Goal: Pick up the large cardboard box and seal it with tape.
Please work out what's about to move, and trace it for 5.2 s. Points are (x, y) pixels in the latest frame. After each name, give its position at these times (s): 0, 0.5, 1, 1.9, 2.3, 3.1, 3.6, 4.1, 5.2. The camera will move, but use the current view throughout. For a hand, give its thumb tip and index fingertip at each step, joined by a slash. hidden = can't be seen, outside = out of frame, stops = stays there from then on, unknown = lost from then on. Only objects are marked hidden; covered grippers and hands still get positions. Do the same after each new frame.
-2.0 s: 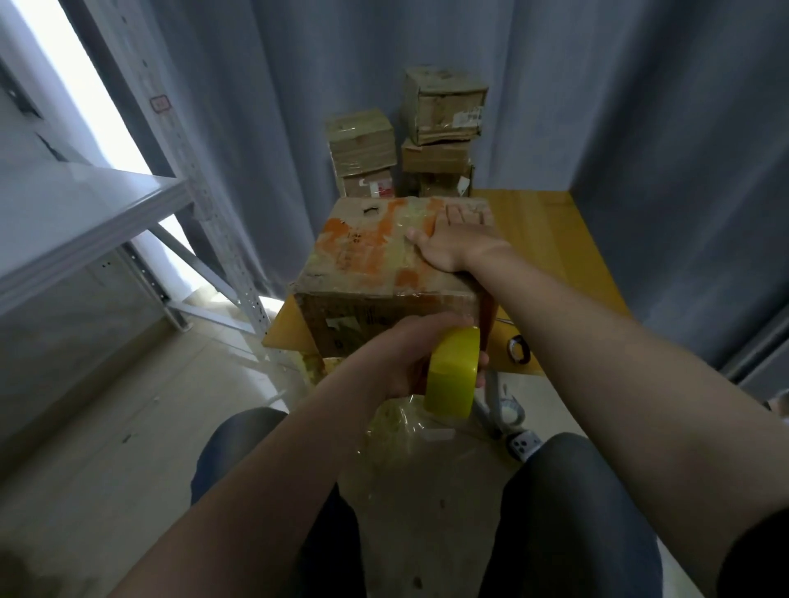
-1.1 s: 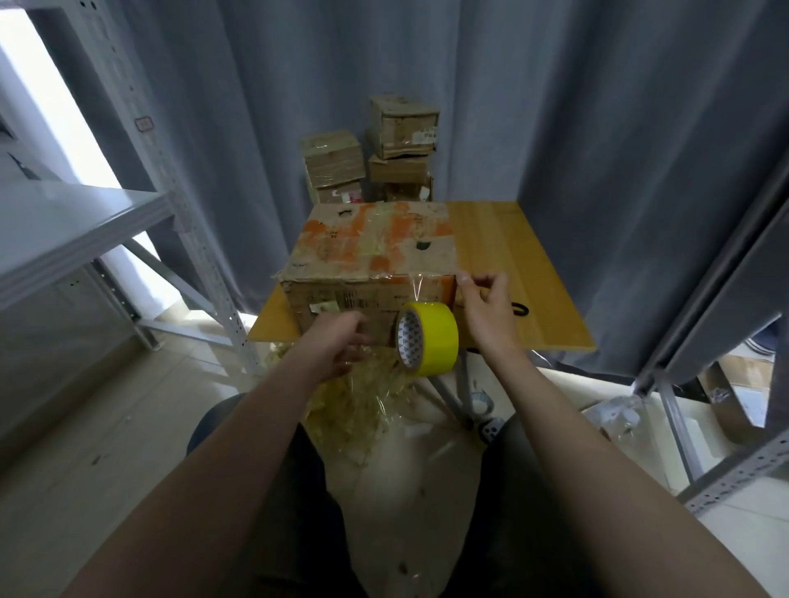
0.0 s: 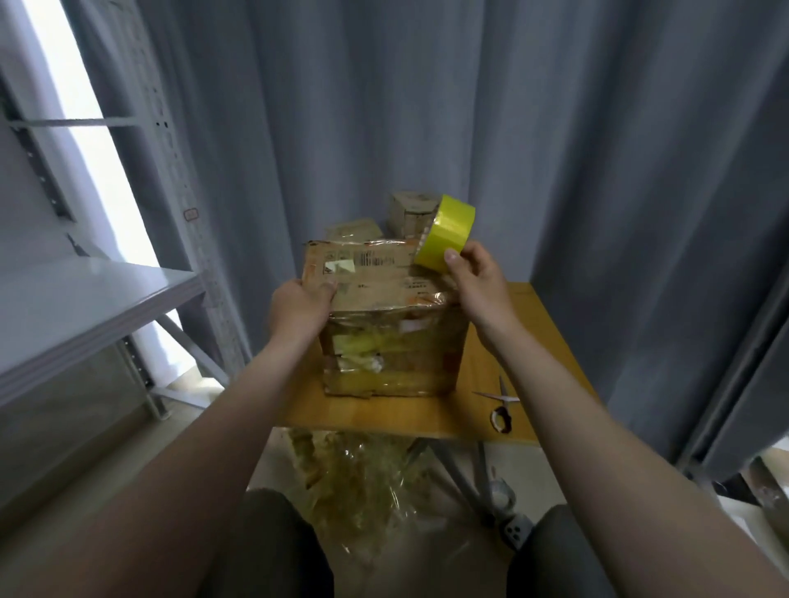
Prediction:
large cardboard box with orange markings: (388, 318) (385, 321) (387, 320) (386, 322) (383, 321) (387, 323) (380, 323) (385, 319) (381, 374)
yellow tape roll: (445, 233) (422, 225) (420, 217) (426, 340) (427, 342) (427, 342) (427, 342) (427, 342) (416, 292)
left hand: (329, 274)/(328, 297) (401, 261)/(406, 262) (398, 265)/(409, 267) (399, 259)/(413, 264) (406, 269)/(411, 259) (397, 268)/(404, 264) (400, 259)/(411, 263) (347, 258)/(334, 234) (365, 283)/(339, 306)
right hand: (444, 251)/(440, 253) (428, 236)/(424, 237) (437, 194)/(427, 218) (429, 314)/(423, 332) (401, 268)/(396, 265) (394, 241)/(402, 258) (415, 266)/(405, 255) (457, 265)/(462, 246) (431, 284)/(416, 294)

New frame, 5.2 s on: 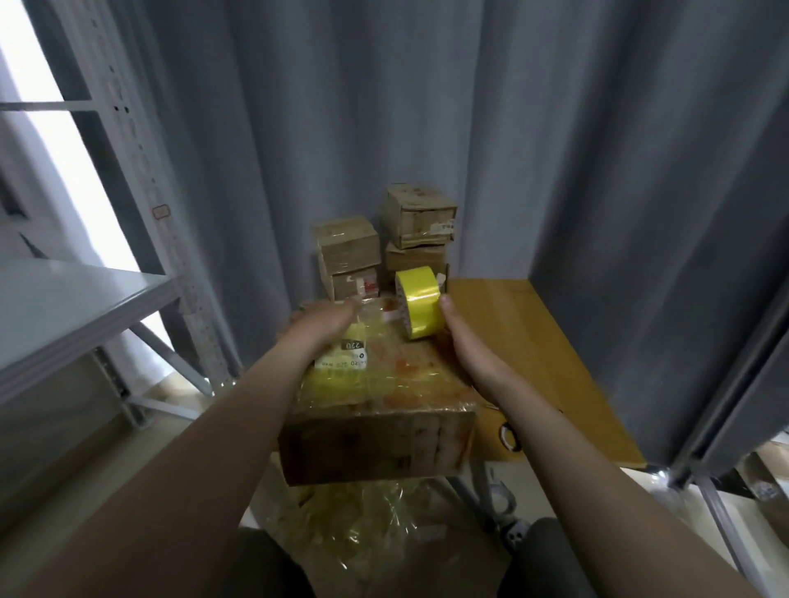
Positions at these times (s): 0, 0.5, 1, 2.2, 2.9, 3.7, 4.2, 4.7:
large cardboard box with orange markings: (380, 388) (384, 386) (383, 377) (382, 369) (385, 366) (384, 365) (376, 365) (377, 372)
yellow tape roll: (419, 302) (413, 299) (426, 328) (444, 431) stops
left hand: (361, 290)/(331, 313) (426, 424)/(408, 336) (428, 403)/(421, 353) (426, 387)/(401, 327) (419, 383)/(414, 328) (422, 389)/(394, 328) (427, 386)/(411, 318) (405, 372)/(410, 333)
right hand: (437, 295)/(418, 302) (414, 311)/(406, 312) (420, 290)/(407, 315) (433, 396)/(433, 412) (388, 342)/(395, 328) (377, 309)/(391, 289) (423, 348)/(417, 323) (443, 387)/(458, 368)

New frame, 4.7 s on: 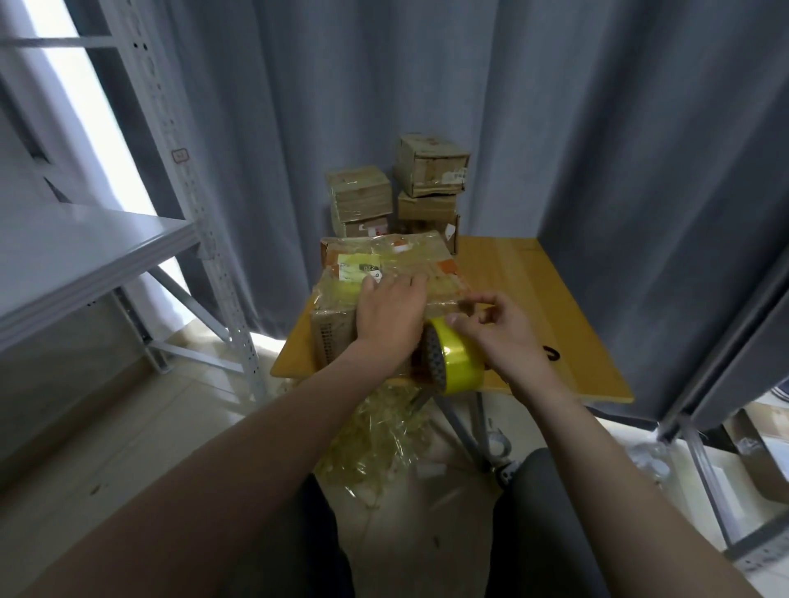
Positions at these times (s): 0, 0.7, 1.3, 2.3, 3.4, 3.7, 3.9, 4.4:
large cardboard box with orange markings: (388, 306) (392, 308) (391, 269) (394, 291) stops
yellow tape roll: (452, 355) (447, 356) (456, 162) (460, 211) (465, 306) stops
left hand: (414, 306)/(420, 271) (340, 332)/(329, 328) (351, 200)/(320, 219) (456, 267)/(436, 227) (438, 257)/(423, 203) (453, 263)/(441, 218) (452, 258)/(428, 210) (442, 247)/(435, 197)
right hand: (449, 315)/(463, 301) (495, 329)/(456, 345) (471, 173)/(456, 193) (468, 154)/(451, 190) (410, 241)/(421, 226) (408, 209)/(421, 202) (400, 199)/(414, 200) (435, 207)/(424, 213)

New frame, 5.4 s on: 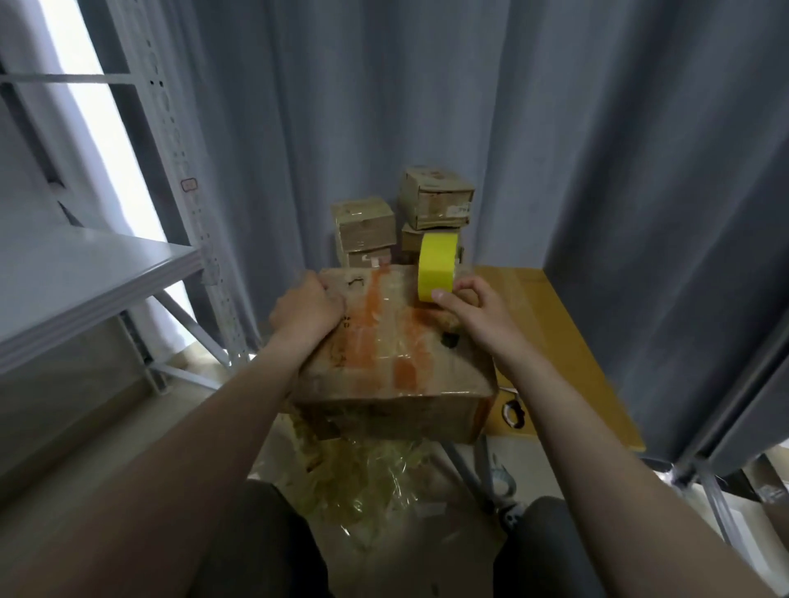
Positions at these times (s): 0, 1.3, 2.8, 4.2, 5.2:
large cardboard box with orange markings: (394, 351) (397, 348) (401, 347) (388, 335) (388, 335)
yellow tape roll: (438, 266) (465, 345) (461, 418) (437, 401) (433, 435)
left hand: (337, 293)/(325, 288) (450, 365)/(437, 319) (436, 381)/(433, 313) (446, 369)/(418, 382) (442, 394)/(434, 395)
right hand: (431, 290)/(440, 291) (460, 306)/(456, 331) (417, 323)/(431, 308) (418, 331)/(434, 304) (517, 412)/(547, 419)

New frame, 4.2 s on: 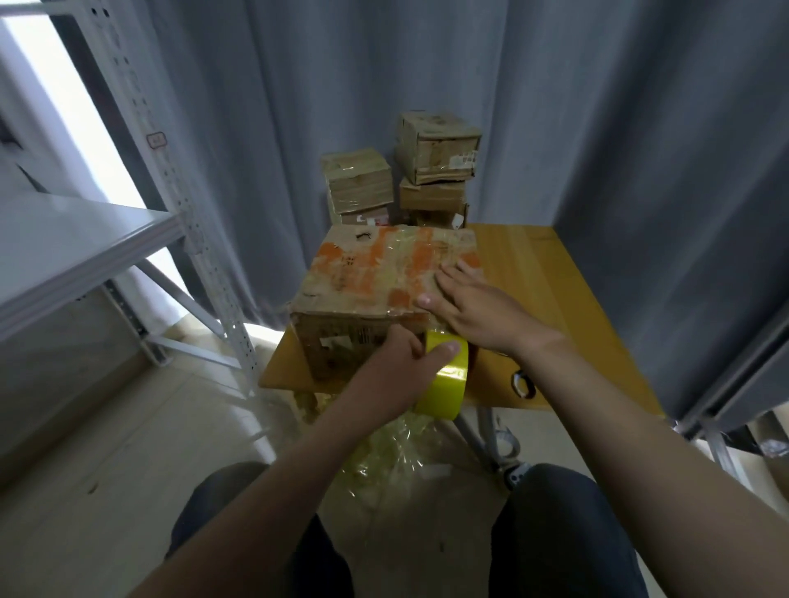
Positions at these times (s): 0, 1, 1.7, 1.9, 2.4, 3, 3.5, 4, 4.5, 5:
large cardboard box with orange markings: (387, 302) (387, 302) (387, 302) (387, 302) (387, 302) (386, 305) (400, 304) stops
yellow tape roll: (443, 375) (438, 408) (431, 412) (429, 419) (428, 446) (428, 435) (422, 427) (408, 354) (369, 383) (361, 362)
black-handled scissors: (524, 380) (535, 377) (494, 379) (496, 383) (570, 305) (531, 383) stops
left hand: (453, 343)/(421, 357) (448, 369)/(439, 369) (446, 373)/(452, 379) (447, 382)/(451, 389) (457, 411)/(463, 417) (452, 395)/(457, 404) (438, 390)/(446, 394) (421, 338)/(393, 277) (382, 337)/(384, 347) (362, 297)/(379, 331)
right hand: (420, 300)/(438, 269) (528, 383)/(560, 390) (498, 401)/(501, 385) (491, 396)/(499, 392) (554, 318)/(547, 322) (442, 302)/(439, 280) (457, 345)/(460, 285) (410, 302)/(411, 302) (384, 178)/(388, 179) (369, 187)/(374, 191)

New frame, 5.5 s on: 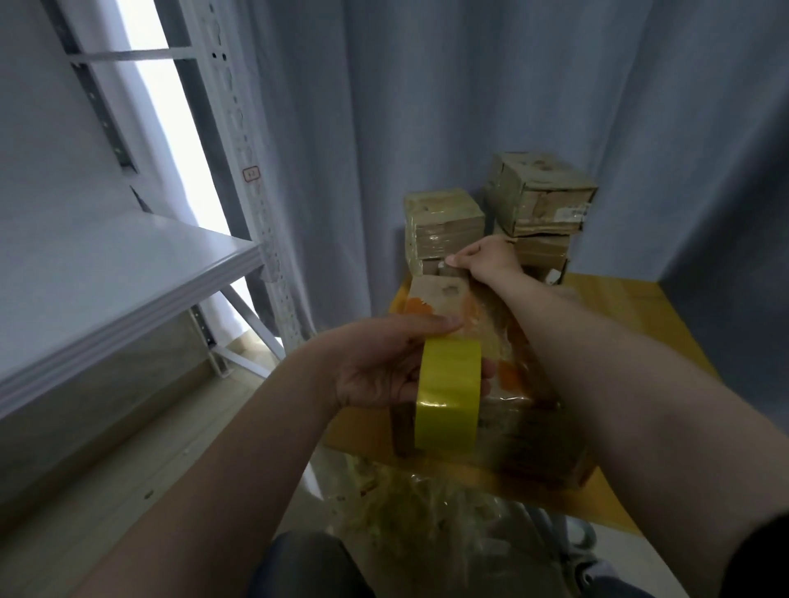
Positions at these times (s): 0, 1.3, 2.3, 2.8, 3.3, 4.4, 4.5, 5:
yellow tape roll: (448, 395) (451, 385) (449, 387) (448, 369) (453, 416) (448, 471) (448, 472) (441, 453)
left hand: (465, 327)/(480, 354) (467, 312)/(486, 358) (468, 319)/(480, 365) (461, 295)/(474, 359) (467, 351)/(476, 372) (450, 418)/(465, 441) (449, 417)/(468, 444) (390, 443)/(387, 442)
right hand: (442, 259)/(450, 264) (441, 295)/(448, 299) (435, 299)/(440, 266) (455, 355)/(434, 308) (448, 354)/(437, 301) (432, 400)/(417, 343) (439, 402)/(422, 344) (620, 404)/(633, 412)

